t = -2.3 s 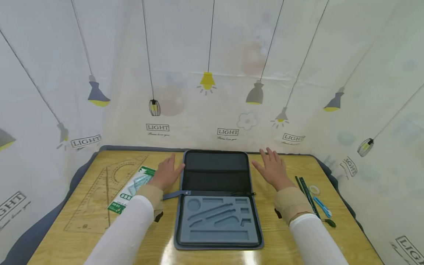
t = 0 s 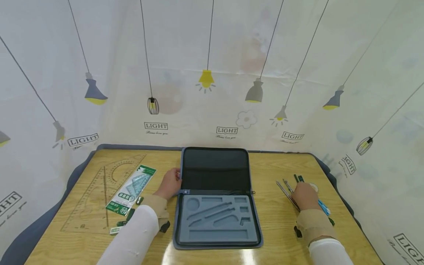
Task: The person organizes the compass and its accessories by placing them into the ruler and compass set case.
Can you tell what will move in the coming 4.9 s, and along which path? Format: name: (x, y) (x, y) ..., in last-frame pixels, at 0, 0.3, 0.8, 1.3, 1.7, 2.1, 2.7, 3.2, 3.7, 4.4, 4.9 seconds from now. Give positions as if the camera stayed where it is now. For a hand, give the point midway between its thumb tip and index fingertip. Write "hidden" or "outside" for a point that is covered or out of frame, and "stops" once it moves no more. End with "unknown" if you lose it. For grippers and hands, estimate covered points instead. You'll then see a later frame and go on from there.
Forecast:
silver drawing compass: (290, 188) (288, 187) (277, 179) (257, 177) (240, 182) (218, 198) (202, 212) (202, 213) (202, 214) (198, 215) (196, 216)
right hand: (292, 194) (288, 192) (277, 184) (259, 181) (246, 186) (227, 196) (208, 207) (208, 207) (210, 209) (205, 211) (203, 211)

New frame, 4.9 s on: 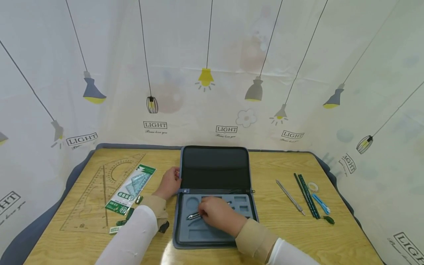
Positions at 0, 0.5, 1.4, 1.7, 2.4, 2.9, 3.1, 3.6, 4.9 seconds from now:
silver drawing compass: (195, 215) (196, 215) (206, 211) stops
silver mechanical pencil: (290, 197) (290, 197) (290, 197) (290, 197) (284, 190) (284, 191) (281, 190) (269, 184) (205, 219)
right hand: (203, 211) (201, 211) (244, 189) (272, 188) (287, 196) (286, 197) (284, 197) (271, 189) (217, 213)

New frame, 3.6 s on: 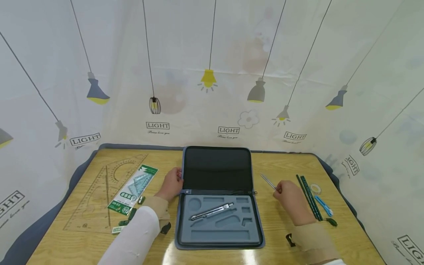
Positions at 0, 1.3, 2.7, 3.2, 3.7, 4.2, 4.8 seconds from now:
silver mechanical pencil: (272, 185) (207, 219) (208, 220) (208, 221) (207, 221) (207, 221) (214, 218)
right hand: (274, 191) (219, 214) (216, 212) (216, 213) (216, 213) (216, 213) (263, 178)

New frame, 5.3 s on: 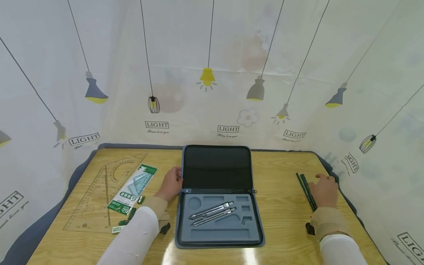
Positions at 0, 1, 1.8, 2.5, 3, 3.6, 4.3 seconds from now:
small clear tape roll: (314, 186) (314, 186) (301, 177) (249, 180) (221, 189) (195, 203) (194, 204)
right hand: (309, 177) (310, 184) (296, 174) (246, 178) (219, 187) (194, 199) (194, 201)

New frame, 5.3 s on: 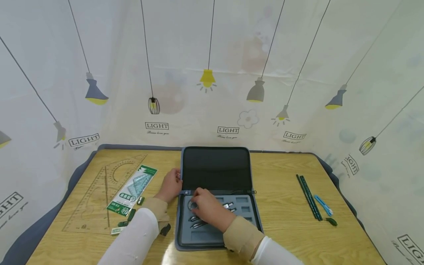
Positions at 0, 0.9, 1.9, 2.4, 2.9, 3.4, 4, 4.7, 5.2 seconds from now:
blue utility knife: (323, 205) (323, 205) (323, 205) (323, 205) (318, 199) (316, 197) (304, 188) (265, 188) (234, 202)
right hand: (193, 203) (194, 201) (302, 184) (320, 199) (318, 202) (317, 202) (302, 189) (264, 188) (237, 199)

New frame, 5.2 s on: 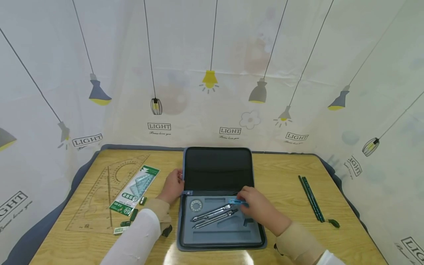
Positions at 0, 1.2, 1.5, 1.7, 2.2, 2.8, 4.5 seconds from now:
blue utility knife: (237, 202) (224, 223) (224, 223) (224, 223) (229, 221) stops
dark green pencil: (313, 199) (313, 199) (313, 199) (313, 199) (313, 199) (313, 199) (307, 191)
right hand: (239, 200) (227, 219) (227, 219) (227, 219) (239, 205) (306, 186) (311, 197)

